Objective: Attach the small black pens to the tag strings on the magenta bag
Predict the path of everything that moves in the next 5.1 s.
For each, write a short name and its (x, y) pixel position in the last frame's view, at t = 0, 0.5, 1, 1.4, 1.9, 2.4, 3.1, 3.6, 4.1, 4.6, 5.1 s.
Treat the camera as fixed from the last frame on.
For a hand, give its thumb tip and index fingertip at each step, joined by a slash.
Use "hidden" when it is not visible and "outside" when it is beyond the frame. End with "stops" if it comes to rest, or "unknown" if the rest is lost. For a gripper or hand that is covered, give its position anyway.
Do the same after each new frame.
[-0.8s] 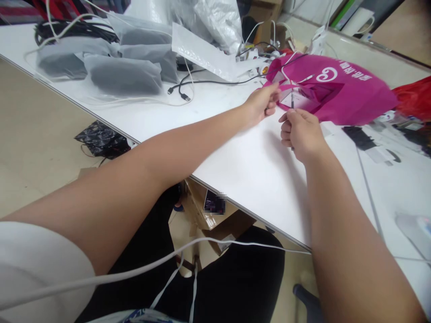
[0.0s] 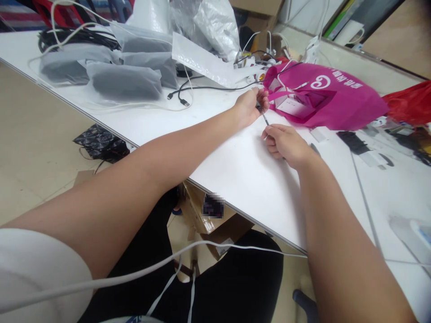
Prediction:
dark gray pen: (267, 121) (270, 119) (277, 118) (281, 116) (284, 117) (284, 118) (286, 117) (286, 117) (285, 117) (287, 116) (295, 117)
left hand: (253, 87)/(264, 77) (272, 95)/(275, 97) unknown
right hand: (258, 131)/(267, 135) (258, 124)/(268, 132) (261, 117)/(272, 130) (265, 113)/(277, 128) (274, 105)/(279, 125) (275, 103)/(282, 122) (275, 104)/(289, 120) (278, 101)/(287, 120) (275, 106)/(286, 121) (280, 96)/(287, 120) (288, 108)/(295, 112)

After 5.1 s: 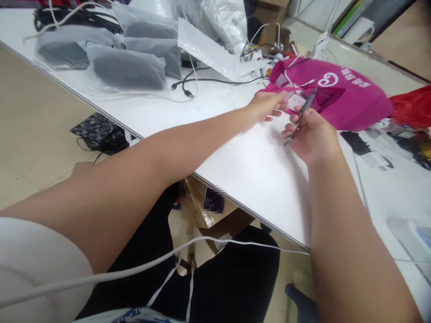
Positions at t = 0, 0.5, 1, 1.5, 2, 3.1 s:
dark gray pen: (302, 114) (307, 110) (306, 111) (354, 139) (336, 165) hidden
left hand: (293, 89)/(286, 103) (287, 117)/(284, 116) (284, 116)/(283, 116) (283, 117)/(283, 118) (279, 117)/(279, 119) (290, 95)/(287, 105)
right hand: (295, 104)/(301, 109) (291, 109)/(303, 112) (295, 111)/(302, 111) (338, 139)/(336, 136) (342, 157)/(337, 156) (278, 119)/(289, 123)

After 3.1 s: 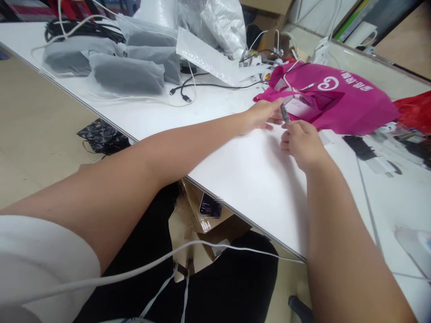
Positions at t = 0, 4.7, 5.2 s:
dark gray pen barrel: hidden (256, 96) (273, 99)
left hand: (288, 99)/(286, 109) (267, 78)/(261, 84) (292, 72)/(290, 90)

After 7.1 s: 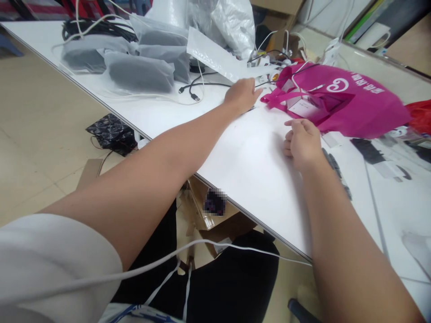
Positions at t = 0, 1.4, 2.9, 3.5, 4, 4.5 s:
left hand: (259, 89)/(254, 97) (295, 91)/(288, 107) (254, 111)/(244, 101) (251, 112)/(247, 105) (272, 83)/(270, 93) (265, 79)/(269, 90)

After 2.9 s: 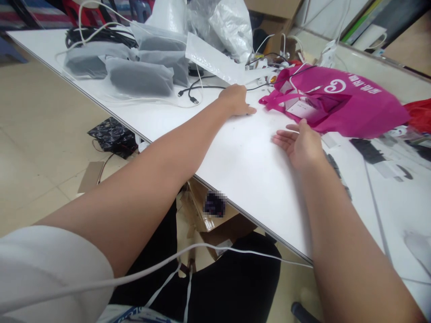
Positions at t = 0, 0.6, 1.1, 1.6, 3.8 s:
left hand: (253, 113)/(243, 103) (249, 113)/(246, 107) (270, 86)/(268, 95) (263, 82)/(267, 92) (310, 103)/(300, 121)

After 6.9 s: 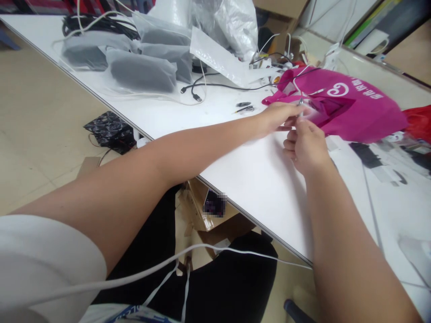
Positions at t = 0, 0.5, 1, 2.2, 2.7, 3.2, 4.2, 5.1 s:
silver-white pen: (300, 115) (299, 114) (289, 122) hidden hidden hidden hidden (300, 131)
thin pen refill: hidden hidden (288, 112) hidden hidden (246, 113) stops
left hand: (311, 103)/(307, 111) (315, 99)/(304, 112) (280, 75)/(282, 80) unknown
right hand: (289, 108)/(293, 128) (288, 109)/(292, 126) (280, 123)/(282, 130) (283, 117)/(285, 128) stops

